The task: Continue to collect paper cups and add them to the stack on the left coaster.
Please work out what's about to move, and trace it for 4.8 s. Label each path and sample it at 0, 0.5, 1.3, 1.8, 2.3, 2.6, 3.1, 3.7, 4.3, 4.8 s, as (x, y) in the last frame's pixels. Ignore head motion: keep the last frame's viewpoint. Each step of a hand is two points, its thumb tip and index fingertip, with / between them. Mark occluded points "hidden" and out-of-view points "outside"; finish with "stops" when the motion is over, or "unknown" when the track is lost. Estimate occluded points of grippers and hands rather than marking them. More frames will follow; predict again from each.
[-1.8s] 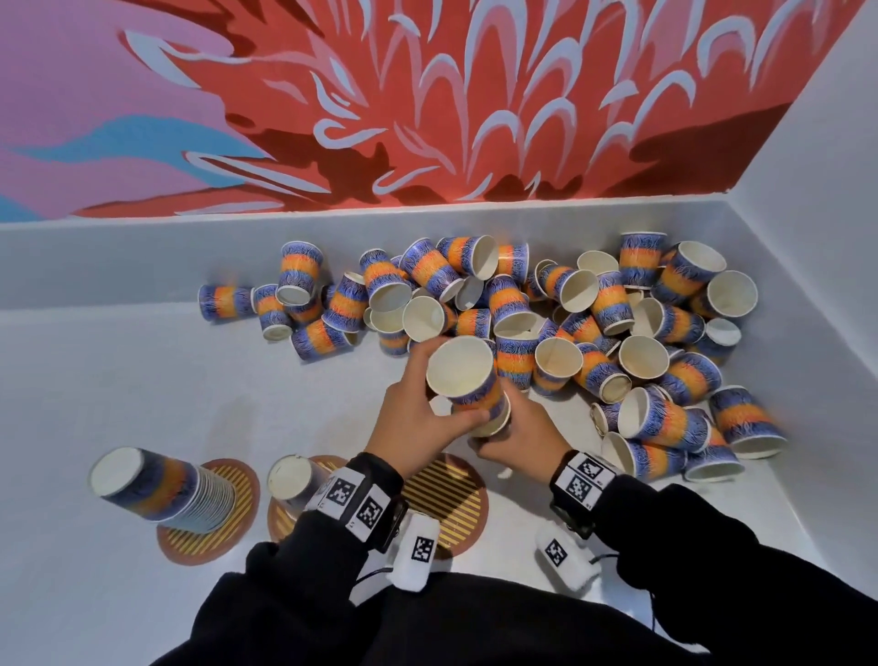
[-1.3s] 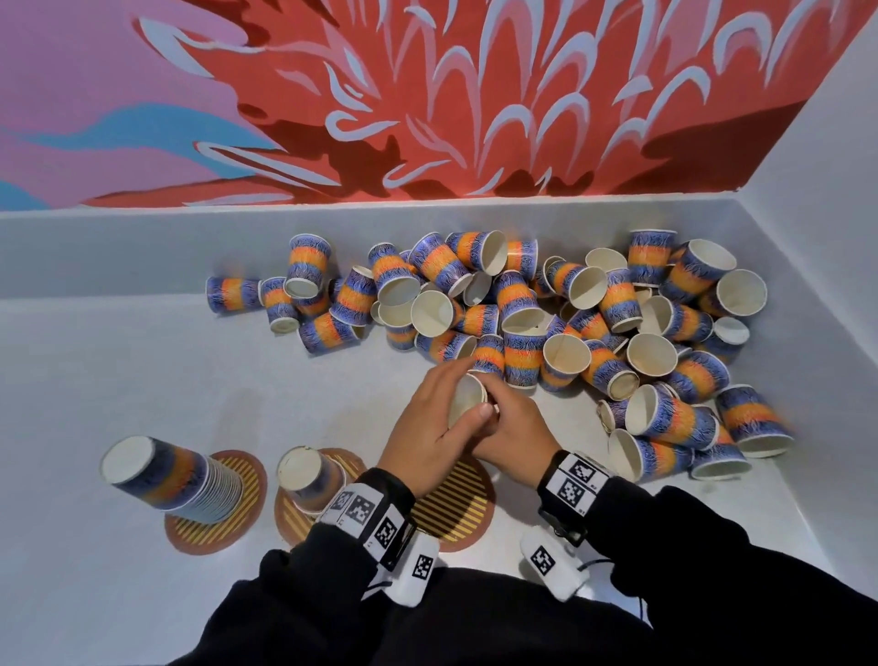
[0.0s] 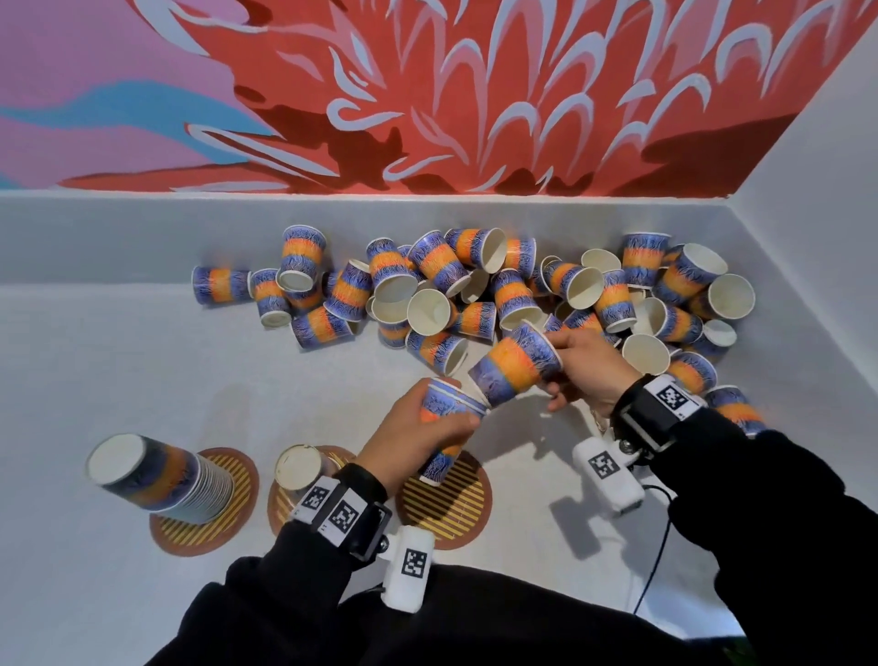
stack of paper cups: (447, 426) (460, 413) (270, 397) (306, 471) (307, 473) (308, 471) hidden hidden hidden (301, 474)
blue and orange paper cup: (516, 364) (470, 392) hidden hidden hidden hidden hidden hidden hidden hidden
blue and orange paper cup: (519, 353) (519, 353) (519, 353) (519, 353) (519, 353) (519, 353) (519, 353) (526, 353) (529, 293) (533, 371)
blue and orange paper cup: (662, 416) (662, 416) (662, 416) (662, 416) (662, 416) (662, 416) (662, 416) (646, 410) (583, 376) (564, 386)
left hand: (474, 417)/(459, 390) (493, 420)/(476, 390) (283, 414)/(230, 354) (313, 501)/(308, 442) (311, 505)/(311, 449) (310, 511)/(311, 427) (471, 398)/(461, 337) (520, 356)/(532, 318) (525, 299)/(522, 297) (560, 397)/(547, 409)
right hand: (539, 363)/(517, 357) (474, 361)/(465, 385) (320, 398)/(301, 380) (314, 434)/(305, 450) (306, 448)/(309, 451) (315, 439)/(318, 441) (506, 412)/(514, 394) (628, 431)/(643, 404) (562, 403)/(581, 353) (539, 401)/(543, 351)

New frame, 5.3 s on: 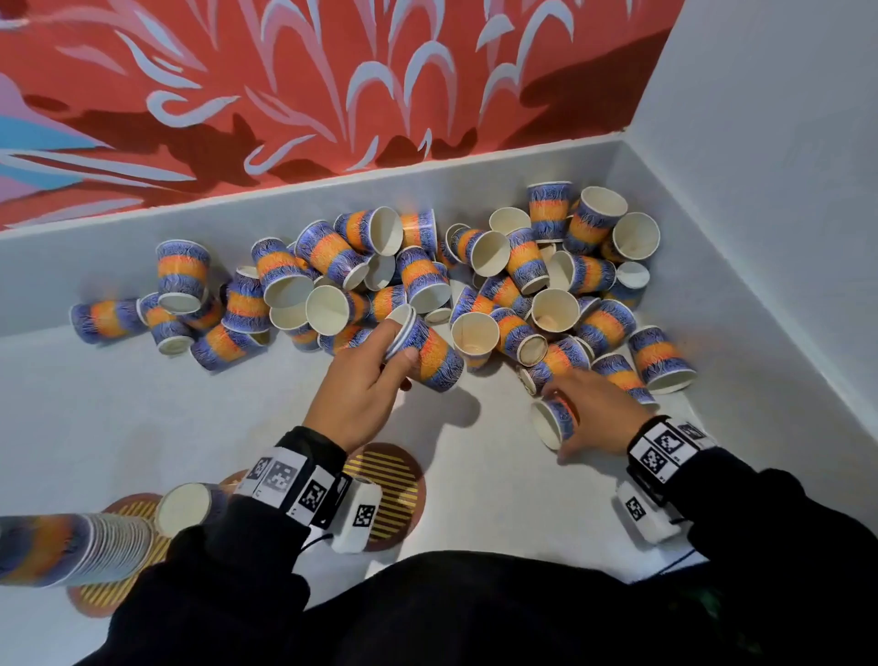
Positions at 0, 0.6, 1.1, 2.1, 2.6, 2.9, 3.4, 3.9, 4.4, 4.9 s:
stack of paper cups: (424, 350) (448, 376) (365, 343) (266, 378) (115, 461) (161, 500) (213, 505) (183, 509) stops
blue and orange paper cup: (557, 419) (466, 379) hidden hidden hidden hidden hidden hidden hidden hidden
blue and orange paper cup: (354, 345) (354, 345) (354, 345) (354, 345) (354, 345) (354, 345) (354, 345) (354, 345) (354, 345) (375, 344)
left hand: (411, 348)/(414, 349) (470, 410)/(455, 409) (344, 347)/(355, 339) (227, 379)/(256, 355) (130, 526)/(120, 430) (181, 553)/(182, 477) (222, 551)/(223, 486) (136, 522)/(113, 392) (271, 277)/(264, 249) (354, 337)/(358, 323)
right hand: (553, 460)/(541, 396) (439, 413)/(436, 357) (452, 351)/(464, 305) (254, 420)/(251, 343) (77, 504)/(91, 407) (129, 535)/(135, 462) (189, 542)/(197, 475) (177, 508)/(205, 422) (342, 322)/(349, 284) (368, 357)/(375, 332)

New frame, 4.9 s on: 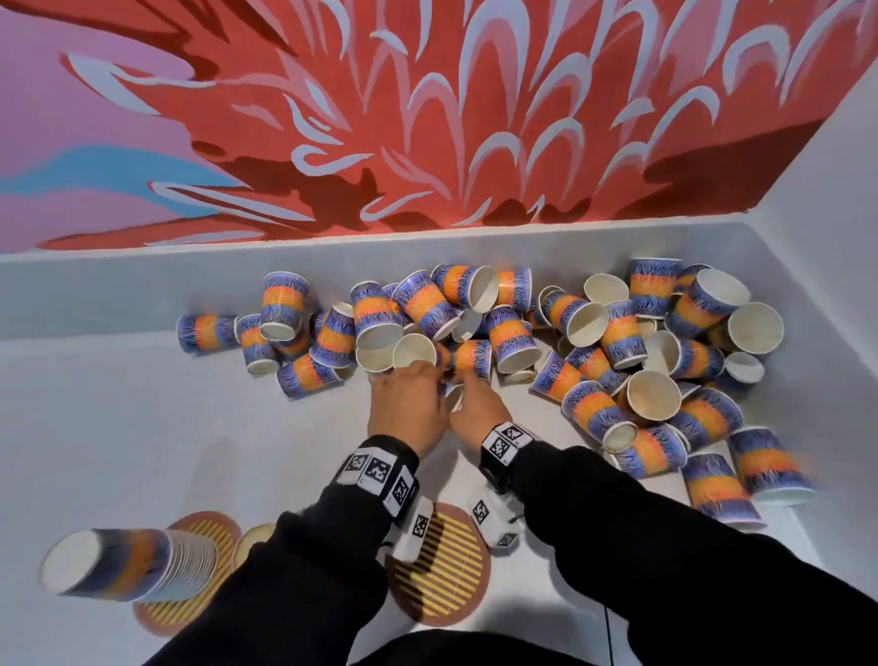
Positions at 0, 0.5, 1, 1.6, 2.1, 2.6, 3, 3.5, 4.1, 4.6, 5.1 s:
blue and orange paper cup: (451, 395) (516, 409) (464, 430) hidden hidden hidden hidden hidden hidden hidden hidden
blue and orange paper cup: (416, 354) (465, 363) (454, 423) hidden hidden hidden hidden hidden hidden hidden hidden
stack of paper cups: hidden hidden (461, 429) (397, 421) (456, 411) (475, 387) (486, 396) (492, 392) (507, 403) (505, 406) (474, 427)
blue and orange paper cup: (427, 303) (427, 303) (427, 303) (352, 405) (441, 388) hidden hidden hidden hidden hidden hidden
blue and orange paper cup: (376, 314) (376, 314) (376, 314) (376, 314) (376, 314) (370, 312) (356, 307) (450, 359) hidden hidden hidden
blue and orange paper cup: (377, 354) (377, 354) (377, 354) (377, 354) (377, 354) hidden hidden hidden (376, 351) (431, 365) hidden
left hand: (441, 394)/(445, 378) (443, 359)/(448, 336) (477, 448)/(494, 414) (314, 414)/(323, 379) (412, 395)/(420, 356) (424, 346)/(412, 322) (415, 322)/(388, 303) (421, 344)/(433, 335) (402, 393)/(398, 366) (407, 365)/(415, 365) (437, 435)/(459, 410)
right hand: (444, 409)/(452, 383) (502, 429)/(509, 373) (474, 466)/(463, 384) (409, 438)/(379, 386) (439, 434)/(443, 379) (461, 417)/(481, 375) (480, 400)/(486, 379) (476, 414)/(494, 370) (494, 414)/(511, 355) (494, 429)/(503, 365) (453, 459)/(463, 386)

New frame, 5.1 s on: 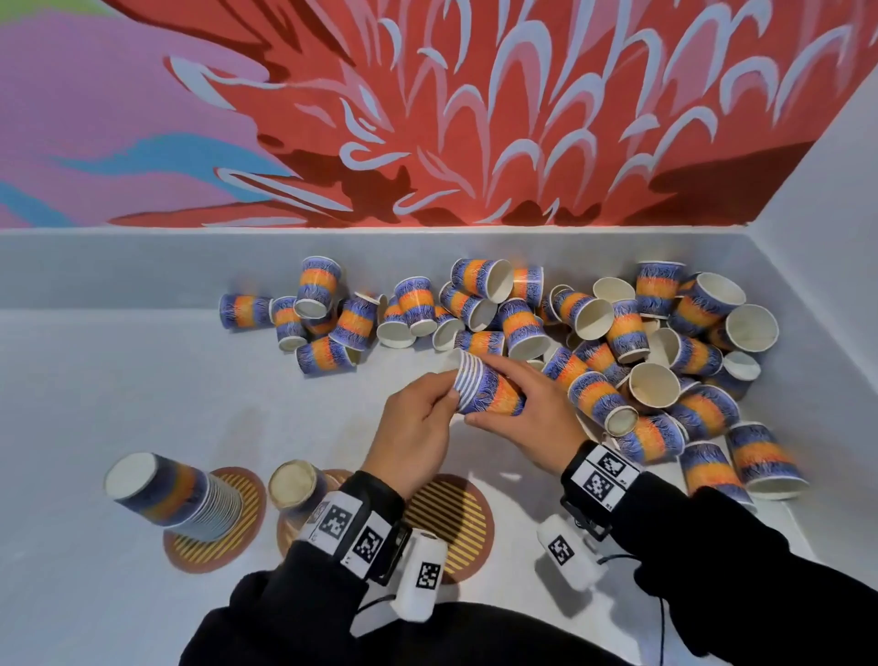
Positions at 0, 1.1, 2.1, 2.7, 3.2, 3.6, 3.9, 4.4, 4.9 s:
stack of paper cups: (487, 386) (270, 437) (297, 486) stops
blue and orange paper cup: (601, 402) (601, 402) (601, 402) (601, 402) (606, 406) (573, 396) (539, 420) (528, 427) hidden
blue and orange paper cup: (650, 439) (650, 439) (650, 439) (635, 440) (631, 442) (602, 447) (620, 405) (536, 419) hidden
stack of paper cups: hidden hidden hidden hidden hidden hidden hidden (537, 422) (506, 406)
left hand: (455, 387)/(474, 371) (283, 496)/(280, 413) (283, 520)/(274, 390) (524, 434)/(537, 405) (621, 393)/(610, 372) (592, 405)/(559, 381) (550, 448)/(541, 409) (546, 457)/(534, 421) (538, 429)/(505, 398)
right hand: (466, 414)/(479, 352) (257, 446)/(274, 375) (333, 496)/(357, 426) (611, 453)/(635, 423) (640, 438)/(655, 426) (614, 443)/(612, 442) (647, 402)/(635, 394) (540, 436)/(536, 436) (553, 379)/(546, 341)

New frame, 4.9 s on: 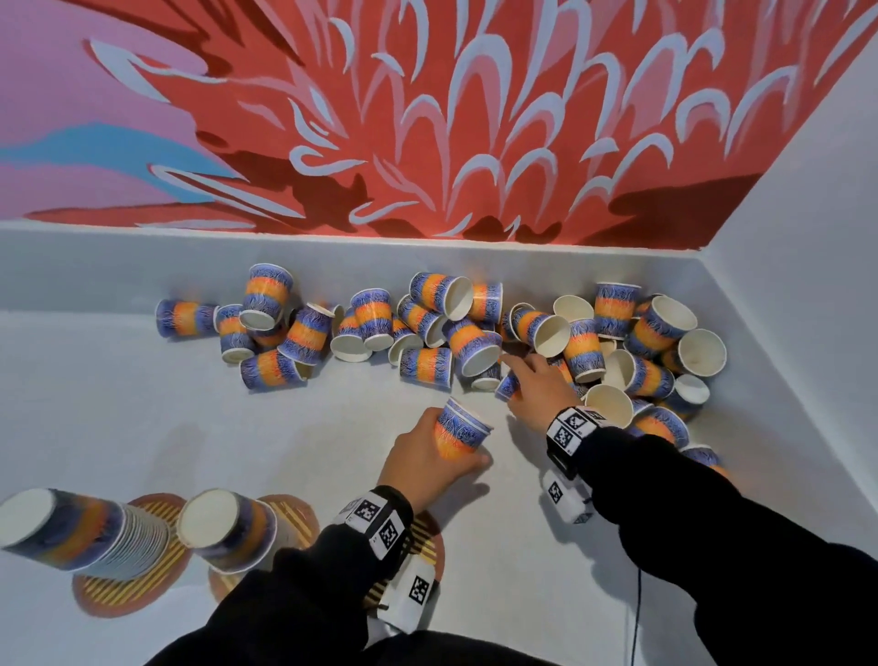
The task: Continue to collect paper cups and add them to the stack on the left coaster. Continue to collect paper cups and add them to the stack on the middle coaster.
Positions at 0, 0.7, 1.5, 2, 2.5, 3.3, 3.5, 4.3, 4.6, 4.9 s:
stack of paper cups: (460, 430) (456, 431) (314, 397) outside (65, 509) (67, 527) stops
blue and orange paper cup: (514, 384) (484, 383) hidden hidden hidden hidden hidden hidden hidden hidden
blue and orange paper cup: (425, 365) (425, 365) (425, 365) (425, 365) (425, 365) hidden hidden (418, 387) (416, 388) (419, 409)
blue and orange paper cup: (472, 346) (472, 346) (472, 346) (472, 346) (472, 346) hidden hidden (448, 387) (445, 402) (480, 415)
left hand: (491, 456)/(459, 420) (487, 460)/(458, 417) (309, 444)/(261, 380) outside (55, 552)/(18, 497) (98, 465)/(99, 410) (329, 455)/(327, 412) (422, 413)/(419, 365) (413, 401)/(417, 369) (436, 431)/(415, 392)
right hand: (511, 398)/(505, 359) (498, 370)/(501, 376) (336, 366)/(339, 356) outside (69, 552)/(80, 496) (302, 427)/(280, 410) (398, 427)/(399, 416) (431, 420)/(442, 386) (457, 415)/(460, 393) (508, 397)/(497, 394)

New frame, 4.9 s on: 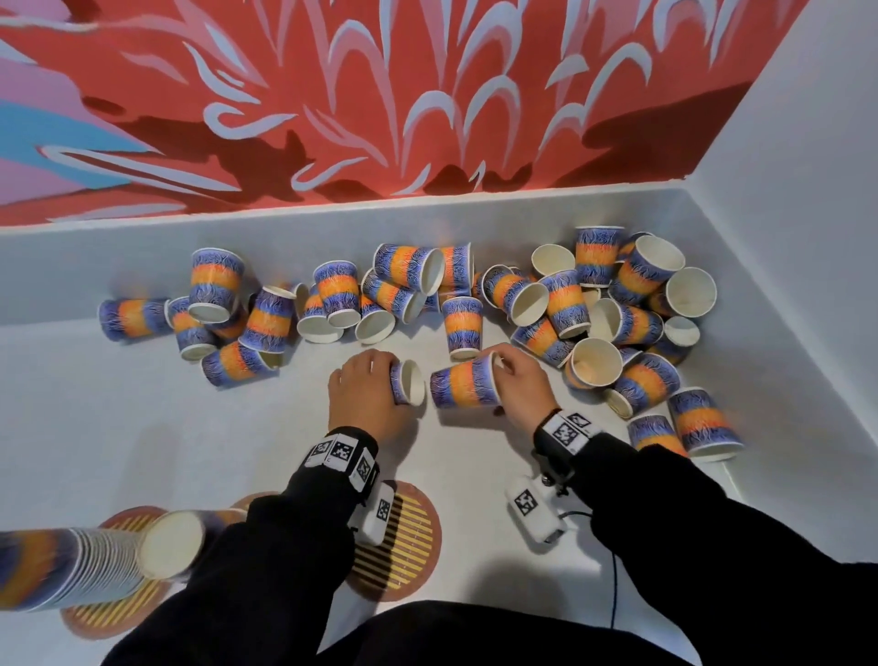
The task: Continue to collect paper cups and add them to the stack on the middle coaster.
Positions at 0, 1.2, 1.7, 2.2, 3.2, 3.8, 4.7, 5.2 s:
stack of paper cups: hidden (415, 402) (435, 389) (490, 374) (484, 386) (375, 372) (409, 384) (349, 373)
blue and orange paper cup: (462, 327) (457, 354) (441, 375) hidden hidden hidden hidden hidden
blue and orange paper cup: (392, 295) (392, 295) (392, 295) (398, 306) (447, 342) hidden hidden hidden
blue and orange paper cup: (409, 266) (409, 266) (409, 266) (409, 266) hidden (439, 383) (414, 374) hidden
left hand: (419, 407)/(394, 369) (435, 411)/(415, 389) (458, 416)/(446, 373) (409, 340)/(410, 298) (473, 347)/(437, 307) (402, 388)/(389, 373) (432, 406)/(417, 370) (378, 388)/(342, 362)
right hand: (491, 364)/(478, 363) (456, 341)/(470, 332) (449, 387)/(443, 381) (476, 400)/(489, 367) (469, 419)/(479, 371) (434, 424)/(453, 355) (402, 391)/(368, 352) (355, 341)/(360, 310)

